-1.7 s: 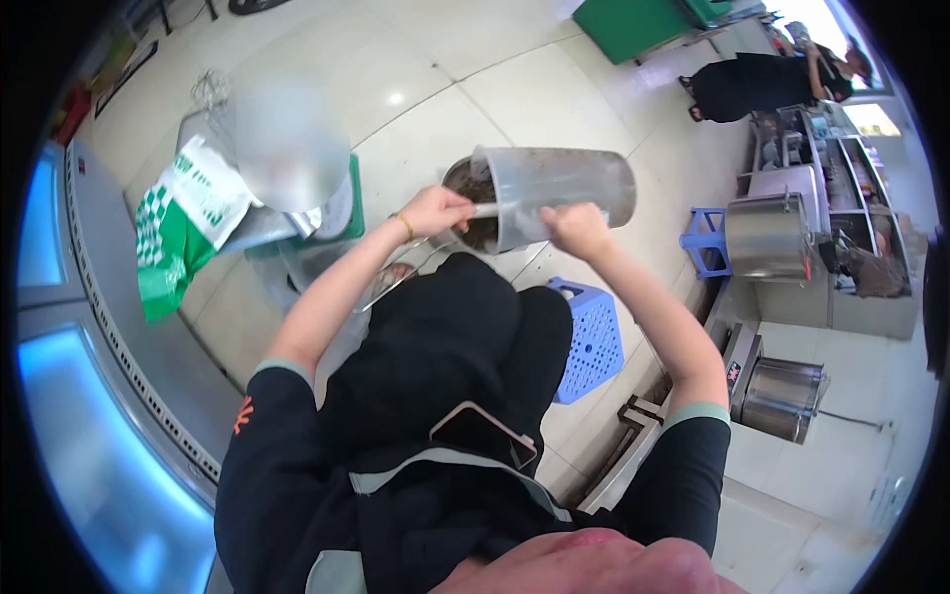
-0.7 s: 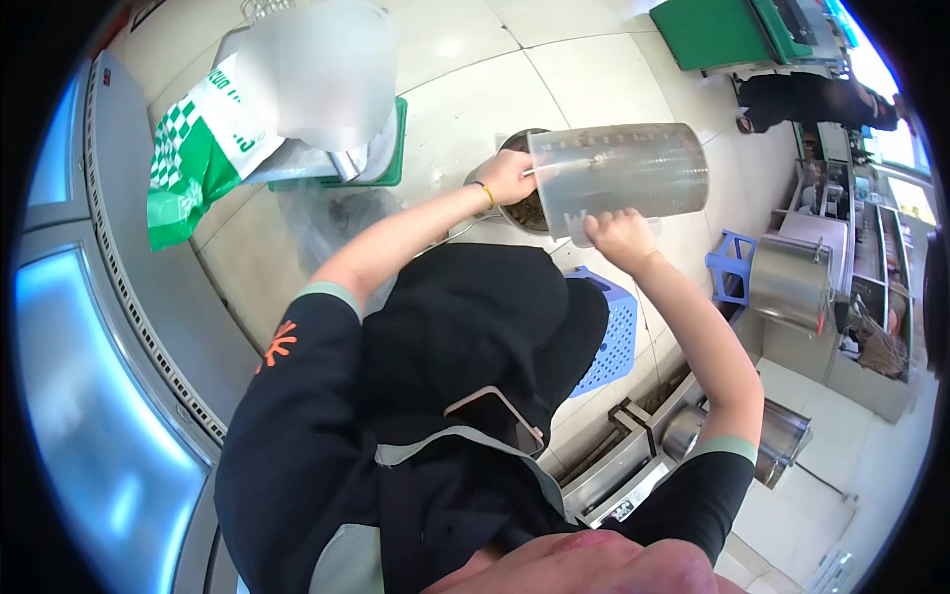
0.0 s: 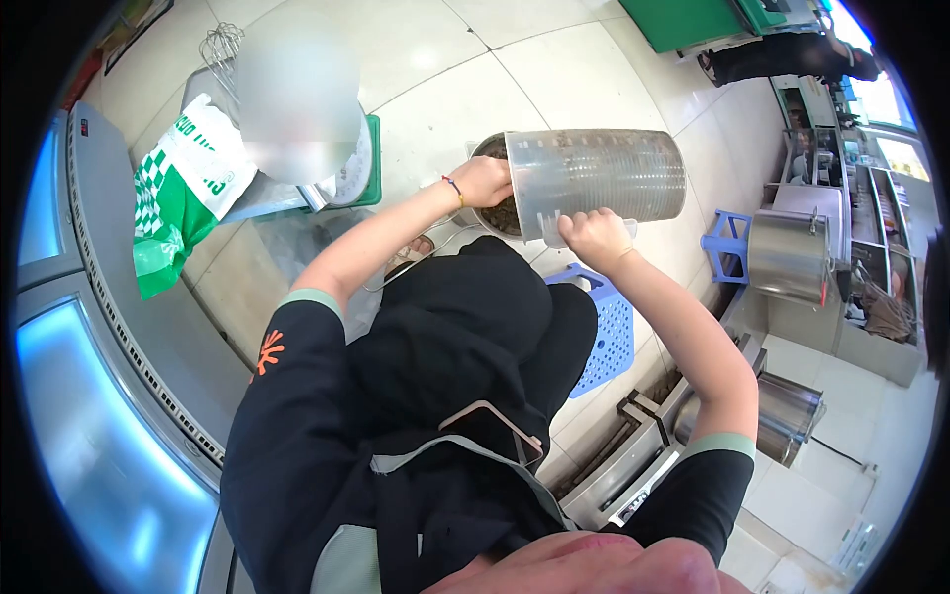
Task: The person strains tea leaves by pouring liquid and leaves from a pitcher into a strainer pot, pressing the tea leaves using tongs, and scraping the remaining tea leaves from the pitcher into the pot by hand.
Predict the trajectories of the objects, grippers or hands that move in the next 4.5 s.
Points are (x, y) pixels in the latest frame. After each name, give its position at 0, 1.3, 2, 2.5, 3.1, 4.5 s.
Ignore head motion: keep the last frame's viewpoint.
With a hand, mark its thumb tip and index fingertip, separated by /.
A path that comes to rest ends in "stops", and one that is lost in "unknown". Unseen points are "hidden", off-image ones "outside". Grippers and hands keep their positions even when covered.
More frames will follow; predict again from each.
large translucent plastic pitcher: (597, 180) (593, 174) (598, 184) (599, 186) (599, 196) (679, 308)
metal tongs: hidden (510, 205) (493, 199) (488, 194) (483, 186) (514, 192)
left hand: (516, 188)/(529, 177) (492, 216)/(495, 198) (462, 217)/(468, 194) (457, 215)/(459, 197) (457, 202)/(454, 189) (493, 197)/(478, 187)
right hand: (573, 231)/(576, 231) (589, 222)/(589, 222) (602, 232)/(598, 221) (607, 233)/(603, 226) (618, 245)/(623, 242) (674, 355)/(672, 360)

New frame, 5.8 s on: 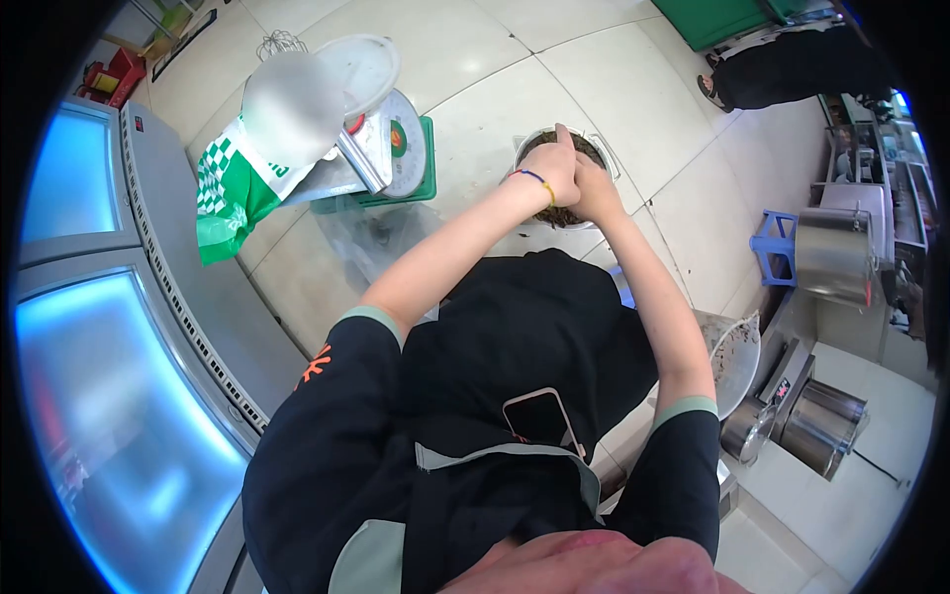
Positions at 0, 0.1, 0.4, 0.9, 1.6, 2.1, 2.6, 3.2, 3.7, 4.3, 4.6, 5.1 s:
metal tongs: (564, 154) (564, 153) (631, 138) (582, 144) (605, 144) (606, 175) (609, 203) (588, 185) (596, 191) (621, 205) (754, 288) (713, 389)
left hand: (578, 188)/(554, 128) (571, 188)/(539, 121) (477, 244)/(463, 194) (472, 248)/(484, 212) (486, 253)/(485, 217) (485, 259)/(479, 232) (481, 260)/(489, 212) (478, 256)/(496, 215) (479, 262)/(494, 218) (451, 263)/(443, 211) (382, 262)/(349, 233) (347, 256)/(350, 253)
right hand: (555, 189)/(562, 156) (551, 173)/(569, 155) (618, 114)/(616, 132) (566, 138)/(565, 165) (590, 125)/(586, 134) (624, 163)/(637, 169) (634, 217)/(620, 187) (598, 204)/(610, 210) (610, 207)/(621, 215) (630, 231)/(639, 238) (753, 324)/(741, 340) (713, 385)/(730, 404)

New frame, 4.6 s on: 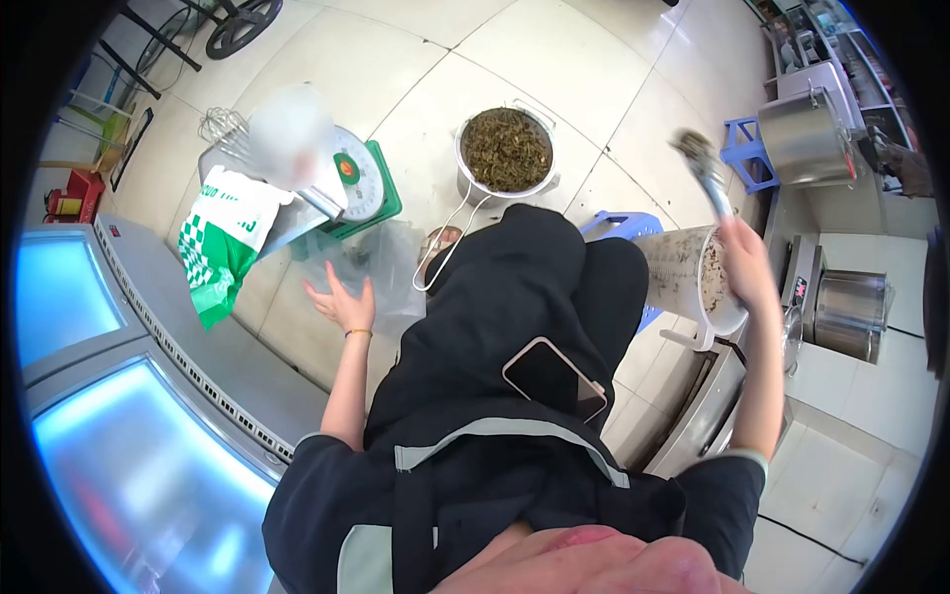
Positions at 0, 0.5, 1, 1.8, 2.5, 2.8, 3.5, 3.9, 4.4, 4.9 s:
metal tongs: (710, 181) (718, 298) hidden hidden hidden hidden hidden hidden hidden hidden
metal mesh strainer with wire handle: (506, 150) (506, 150) (503, 152) (511, 153) (501, 148) (456, 204) (380, 311) (373, 250) (373, 267) (368, 267)
clear plastic bag: (364, 267) (365, 273) (364, 291) (364, 289) (366, 281) (360, 280) (329, 288) (346, 294) (334, 291) (330, 287)
left hand: (364, 280)/(326, 263) (332, 284)/(334, 282) (327, 287)/(328, 259) (366, 228)/(369, 222) (353, 274)/(302, 277) (339, 322)/(319, 299) (348, 357)/(302, 317) (349, 344)/(301, 309) (339, 331)/(295, 301) (333, 332)/(290, 297)
right hand: (722, 215)/(717, 236) (714, 295)/(739, 309) (444, 174)/(477, 191) (488, 187)/(489, 195) (487, 224)/(498, 232) (476, 318)/(500, 324) (419, 351)/(436, 344) (402, 294)/(410, 283) (413, 302)/(400, 271) (414, 310)/(406, 286)

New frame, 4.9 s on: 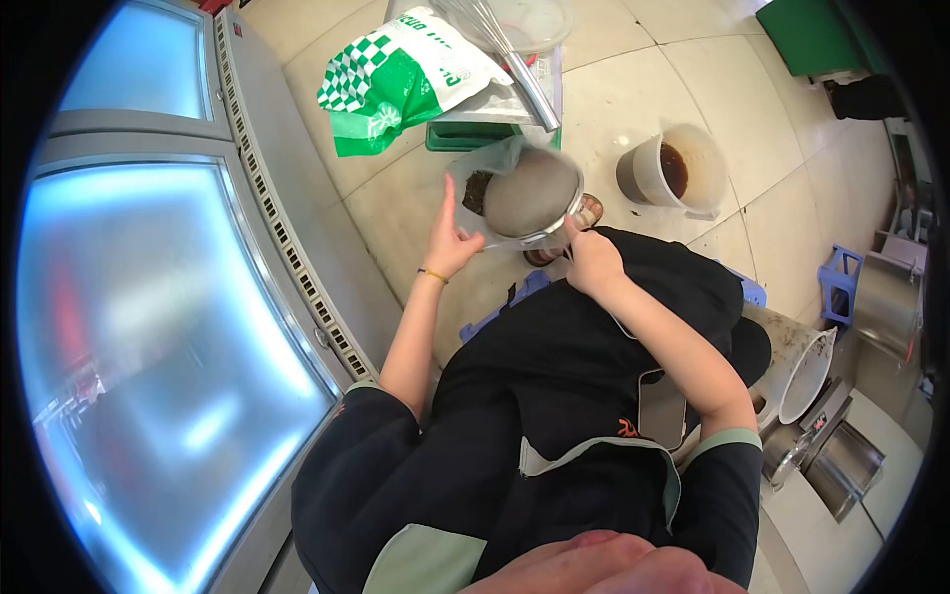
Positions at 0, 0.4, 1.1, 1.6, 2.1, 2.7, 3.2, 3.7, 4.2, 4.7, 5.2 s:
large translucent plastic pitcher: (788, 365) (788, 365) (788, 365) (788, 365) (794, 375) (812, 342) (816, 274) (804, 256) (787, 262) stops
metal tongs: hidden hidden hidden hidden (773, 390) (798, 365) (811, 258) (828, 253) (813, 268) (805, 237) (812, 246)
metal mesh strainer with wire handle: (531, 193) (596, 214) (686, 170) (687, 158) stops
clear plastic bag: (481, 190) (499, 201) (516, 199) (508, 179) stops
left hand: (476, 237)/(447, 176) (469, 232)/(453, 179) (585, 200)/(580, 183) (577, 239)/(562, 223) (803, 408)/(817, 403) (792, 377)/(809, 375) (790, 288)/(794, 265) (812, 285)/(838, 279) (795, 280)/(811, 262) (787, 259)/(789, 251) (800, 261)/(810, 249)
right hand: (575, 260)/(572, 233) (650, 295)/(621, 270) (615, 180)/(606, 181) (806, 371)/(830, 401) (754, 391)/(747, 393) (776, 394)/(782, 407) (815, 348)/(825, 341) (814, 334)/(825, 326) (799, 340)/(810, 338) (802, 341)/(815, 355) (792, 344)/(808, 357)

